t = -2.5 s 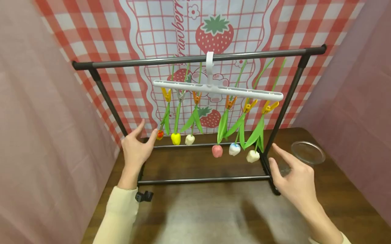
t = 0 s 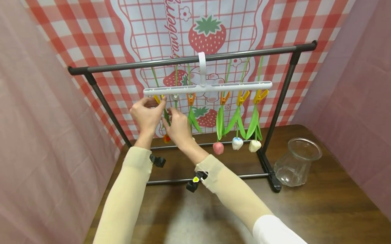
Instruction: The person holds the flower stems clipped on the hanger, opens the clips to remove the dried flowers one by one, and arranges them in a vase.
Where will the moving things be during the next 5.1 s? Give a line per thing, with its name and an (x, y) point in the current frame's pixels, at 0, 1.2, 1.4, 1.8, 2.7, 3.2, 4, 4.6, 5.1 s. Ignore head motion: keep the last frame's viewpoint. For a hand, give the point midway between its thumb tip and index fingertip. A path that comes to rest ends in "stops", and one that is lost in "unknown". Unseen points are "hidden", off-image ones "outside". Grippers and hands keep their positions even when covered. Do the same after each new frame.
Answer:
orange-yellow tulip: (166, 117) (183, 173) (192, 179) (251, 141) (374, 84) (326, 111) (307, 125) (302, 135) (302, 135)
left hand: (165, 98) (163, 99) (164, 99) (166, 100) (163, 101) (159, 101) (157, 103) (169, 115) (175, 113)
right hand: (169, 115) (180, 150) (192, 160) (232, 142) (347, 96) (323, 122) (309, 133) (315, 124) (277, 122)

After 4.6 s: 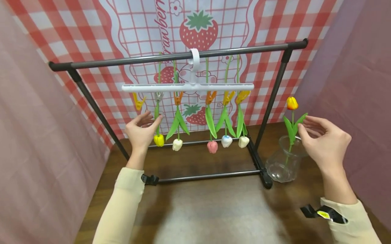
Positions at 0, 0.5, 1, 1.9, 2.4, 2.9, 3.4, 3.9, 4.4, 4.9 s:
yellow tulip: (157, 114) (157, 114) (160, 117) (159, 119) (164, 122) (166, 123) (164, 126) (148, 148) (137, 175) (154, 178)
left hand: (161, 113) (166, 112) (166, 113) (164, 114) (168, 116) (171, 117) (168, 122) (152, 151) (140, 176) (153, 179)
right hand: (305, 121) (269, 120) (212, 120) (167, 102) (166, 98) (166, 99) (165, 98) (166, 97) (166, 106) (168, 142)

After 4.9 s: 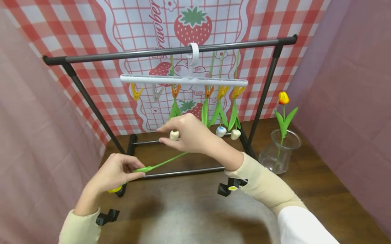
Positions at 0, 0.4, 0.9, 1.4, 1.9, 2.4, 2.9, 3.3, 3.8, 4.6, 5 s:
yellow tulip: (150, 168) (173, 160) (184, 155) (191, 150) (207, 134) (239, 103) (279, 78) (287, 78) (296, 84) (292, 106) (288, 112)
left hand: (150, 173) (169, 164) (181, 160) (184, 155) (174, 148) (166, 123) (174, 118) (180, 119) (182, 122) (183, 127) (183, 129)
right hand: (163, 136) (183, 157) (192, 152) (200, 147) (222, 134) (256, 107) (287, 85) (293, 82) (298, 90) (293, 115) (288, 123)

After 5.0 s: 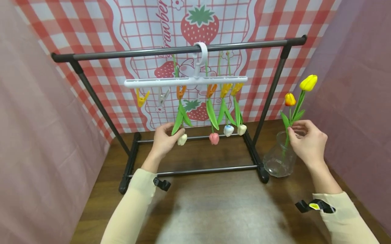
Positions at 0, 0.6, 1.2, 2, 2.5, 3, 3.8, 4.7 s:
yellow tulip: (296, 114) (299, 124) (290, 128) stops
cream-white tulip: (181, 110) (183, 112) (182, 113) (184, 116) (183, 117) (179, 136) (179, 167) (198, 152)
left hand: (188, 129) (187, 130) (188, 132) (193, 132) (190, 134) (182, 154) (166, 175) (184, 159)
right hand: (294, 126) (297, 133) (267, 115) (184, 94) (181, 91) (182, 90) (183, 100) (206, 152)

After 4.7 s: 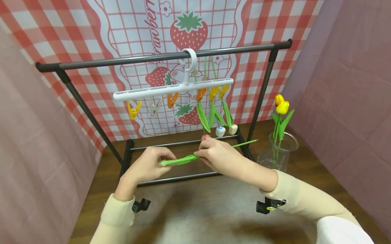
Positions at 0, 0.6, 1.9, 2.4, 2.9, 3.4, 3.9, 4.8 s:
cream-white tulip: (192, 157) (205, 146) (297, 93) (286, 116) (280, 123) (279, 126) (276, 133) (276, 133)
pink tulip: (202, 115) (202, 115) (202, 115) (202, 115) (204, 121) (203, 123) stops
left hand: (178, 164) (188, 149) (211, 126) (209, 128) (209, 132) (209, 134) stops
right hand: (200, 156) (215, 145) (298, 99) (289, 118) (284, 128) (283, 131) (299, 117) (224, 110)

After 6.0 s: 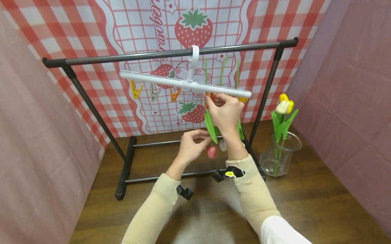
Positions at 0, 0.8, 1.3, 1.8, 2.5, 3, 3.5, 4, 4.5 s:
pink tulip: (210, 125) (191, 137) (186, 157) (195, 151) (199, 150) (203, 146) (225, 119) (297, 75) (307, 80)
left hand: (216, 137) (188, 155) (175, 170) (181, 160) (186, 154) (189, 151) (192, 142) (209, 138) (216, 138)
right hand: (211, 96) (212, 97) (207, 107) (199, 139) (205, 150) (209, 148) (236, 122) (296, 81) (307, 85)

